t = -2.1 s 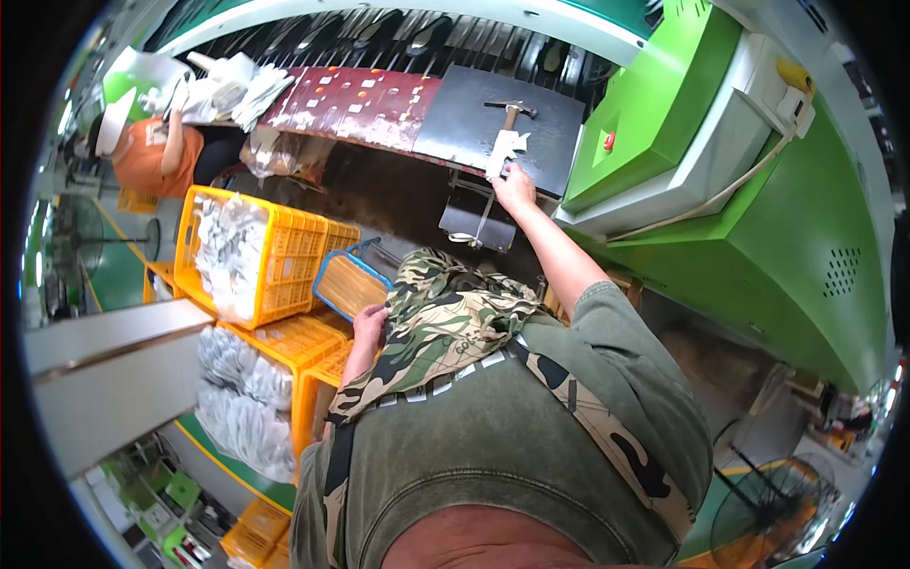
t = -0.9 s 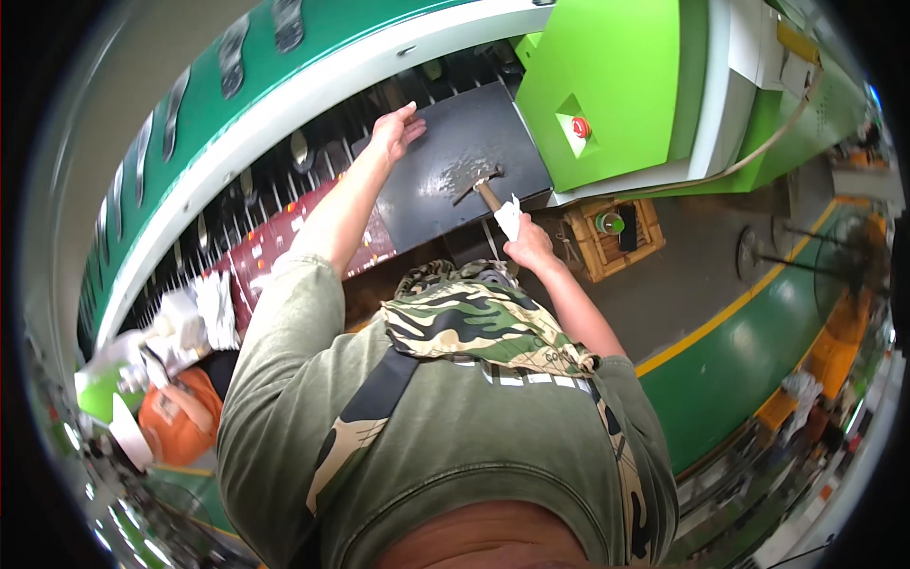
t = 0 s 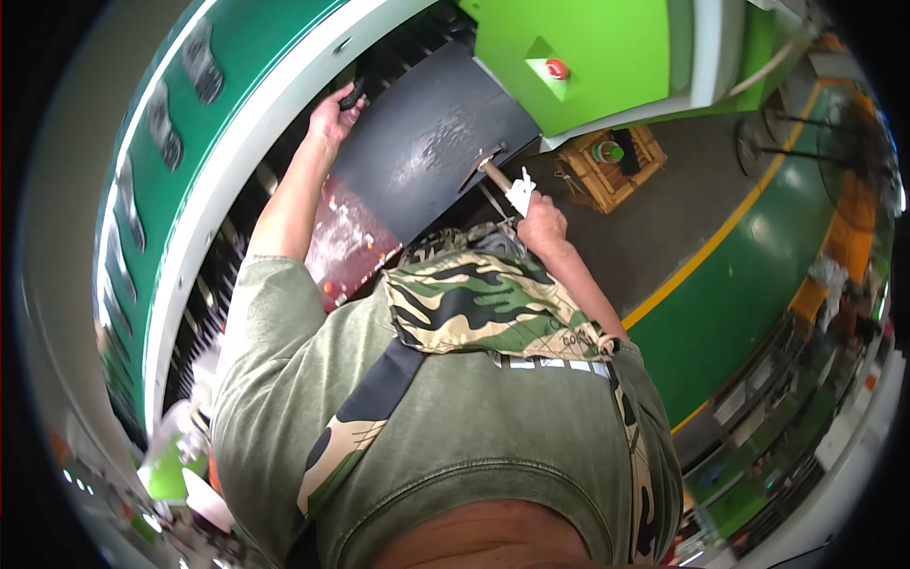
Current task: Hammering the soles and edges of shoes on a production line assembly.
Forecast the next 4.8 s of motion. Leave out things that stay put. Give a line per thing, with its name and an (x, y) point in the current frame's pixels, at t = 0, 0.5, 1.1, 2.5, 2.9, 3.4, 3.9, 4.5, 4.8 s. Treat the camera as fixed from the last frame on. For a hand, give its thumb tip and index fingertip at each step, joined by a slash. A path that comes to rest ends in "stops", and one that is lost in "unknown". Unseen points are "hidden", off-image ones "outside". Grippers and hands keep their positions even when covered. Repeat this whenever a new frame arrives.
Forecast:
hammer with white cloth-wrapped handle: (510, 189) (512, 173) (498, 113) (466, 109) (473, 106) (502, 159) (441, 112) (447, 169) (413, 110)
black shoe with pale sole: (351, 95) (371, 170) (401, 140) (413, 128) (418, 114) (426, 195) (446, 226) stops
left hand: (351, 85)/(355, 87) (338, 186)/(326, 173) (401, 127)/(391, 109) (422, 112)/(414, 91) (425, 123)/(407, 92) (419, 187)/(424, 184) (448, 222)/(450, 218) stops
right hand: (530, 218)/(535, 202) (512, 198)/(514, 192) (502, 141)/(500, 123) (469, 146)/(461, 136) (489, 142)/(474, 133) (510, 180)/(512, 163) (446, 136)/(444, 118) (454, 167)/(453, 147) (420, 134)/(417, 118)

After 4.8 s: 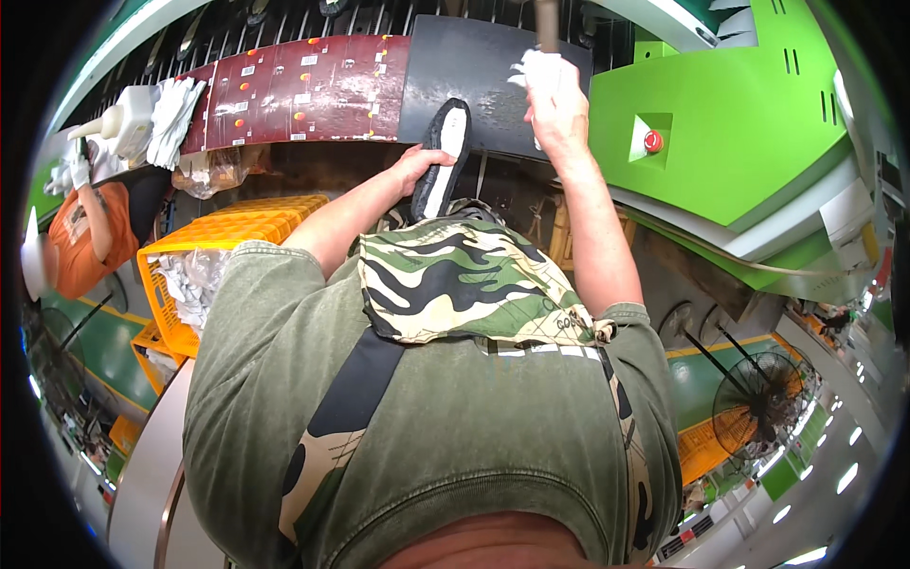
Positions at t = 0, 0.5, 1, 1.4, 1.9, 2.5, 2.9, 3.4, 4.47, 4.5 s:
hammer with white cloth-wrapped handle: (547, 57) (565, 76) (501, 128) (499, 125) (483, 125) (503, 143) (476, 133) (538, 118) (508, 120) (508, 118)
black shoe with pale sole: (444, 158) (446, 157) (445, 158) (442, 157) (442, 157) (442, 157) (441, 153) (413, 92) (441, 109) (439, 109)
left hand: (451, 161)/(450, 155) (455, 161)/(453, 157) (453, 162)/(452, 157) (451, 159)/(451, 157) (452, 158)/(453, 158) (451, 159)/(450, 157) (451, 157)/(451, 157) (409, 86)/(410, 73) (403, 144)/(404, 138) (403, 145)/(404, 139)
right hand: (533, 76)/(539, 64) (524, 94)/(540, 79) (496, 155)/(510, 147) (497, 149)/(506, 145) (485, 147)/(501, 136) (501, 167)/(512, 158) (479, 158)/(493, 149) (526, 145)/(534, 138) (515, 138)/(534, 137) (499, 144)/(515, 141)

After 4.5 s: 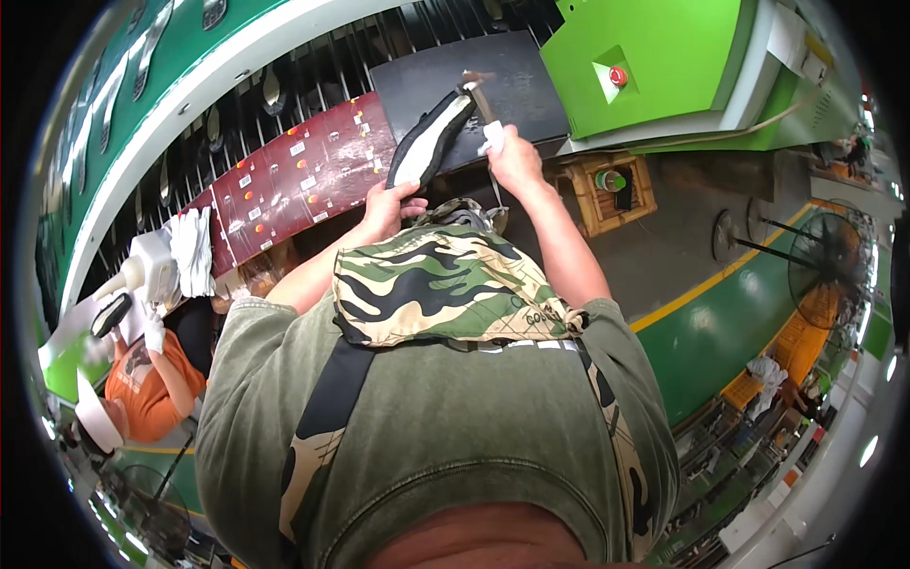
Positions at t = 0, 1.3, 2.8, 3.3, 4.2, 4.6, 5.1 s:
hammer with white cloth-wrapped handle: (489, 121) (511, 118) (506, 157) (482, 110) hidden hidden hidden
left hand: (415, 186)/(413, 181) (418, 178)/(416, 175) (365, 50)/(375, 55) (379, 88)/(382, 90) (627, 223)/(628, 215) (620, 251)/(621, 246) (649, 250)/(648, 244)
right hand: (494, 146)/(506, 137) (496, 142)/(511, 136) (505, 182)/(517, 173) (483, 170)/(485, 152) (566, 325)/(562, 324) (573, 328)/(570, 326) (590, 337)/(585, 337)

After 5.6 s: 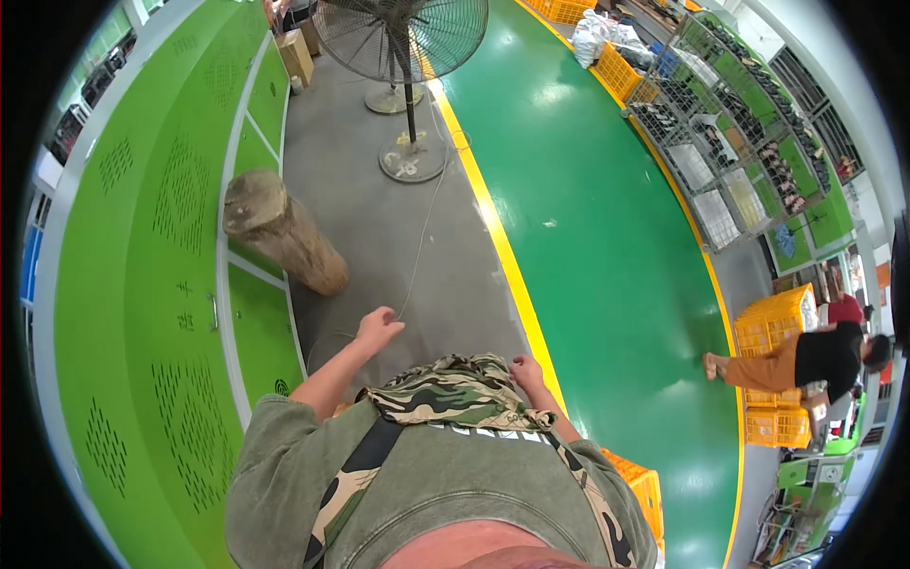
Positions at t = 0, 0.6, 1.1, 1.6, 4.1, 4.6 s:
left hand: (402, 325)/(394, 314) (479, 135)/(458, 119) outside outside (488, 234)/(478, 242) (535, 330)/(542, 337)
right hand: (510, 367)/(512, 364) (581, 263)/(582, 264) (540, 115)/(538, 117) (472, 19)/(473, 17) (449, 59)/(453, 55) (430, 194)/(425, 196)

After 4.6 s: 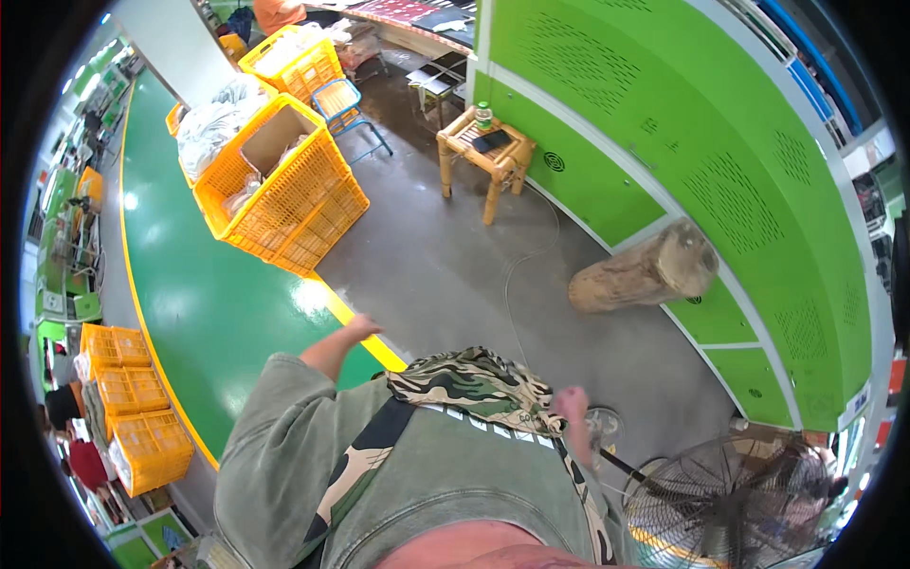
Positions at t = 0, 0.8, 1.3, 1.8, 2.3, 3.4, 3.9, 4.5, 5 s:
hammer with white cloth-wrapped handle: (452, 24) (452, 24) (452, 24) (452, 24) (465, 21) (429, 33) (450, 34) (460, 39) (458, 30)
black shoe with pale sole: hidden hidden (496, 4) (496, 4) (496, 4) (492, 20) (478, 6) outside outside
left hand: (381, 328)/(372, 326) (309, 250)/(310, 259) (361, 120)/(360, 123) (357, 87)/(357, 91) (404, 25)/(405, 31) (504, 23)/(505, 27) (476, 13)/(478, 17) outside outside
right hand: (553, 397)/(557, 394) (470, 161)/(474, 159) (444, 127)/(450, 127) (440, 65)/(446, 66) (447, 38)/(462, 40) (406, 44)/(412, 52) (431, 47)/(440, 56) (451, 58)/(462, 60) (450, 43)/(451, 49)

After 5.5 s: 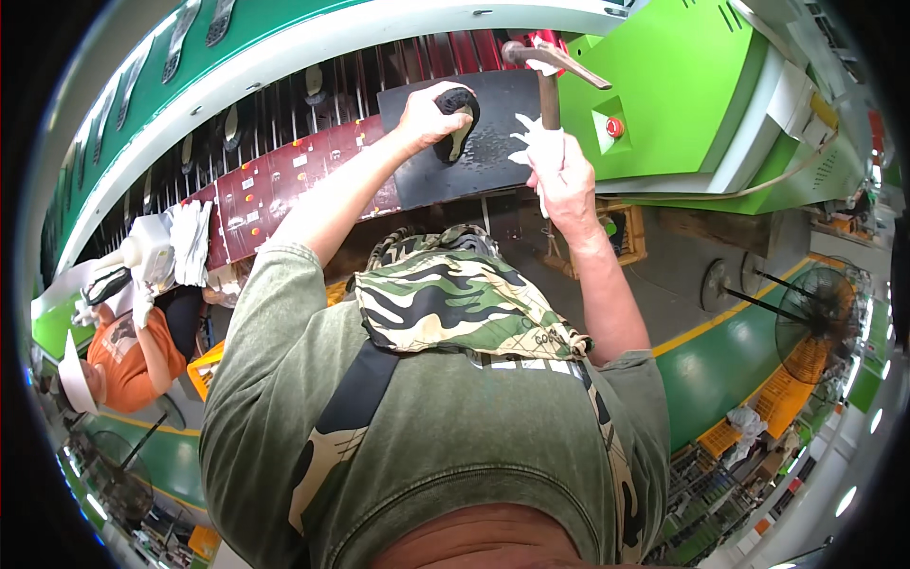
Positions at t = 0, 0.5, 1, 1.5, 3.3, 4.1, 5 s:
hammer with white cloth-wrapped handle: (550, 125) (534, 116) (520, 118) (512, 119) (480, 179) (464, 181) (506, 141)
black shoe with pale sole: (455, 124) (451, 124) (455, 123) (455, 122) (444, 215) stops
left hand: (468, 120)/(467, 96) (466, 120)/(470, 96) (472, 117)/(475, 94) (474, 115)/(479, 87) (446, 213)/(446, 210) stops
right hand: (532, 155)/(531, 145) (528, 154)/(531, 151) (524, 156)/(520, 144) (518, 158)/(515, 145) (485, 186)/(488, 176) (473, 204)/(482, 193) (483, 172)/(490, 162)

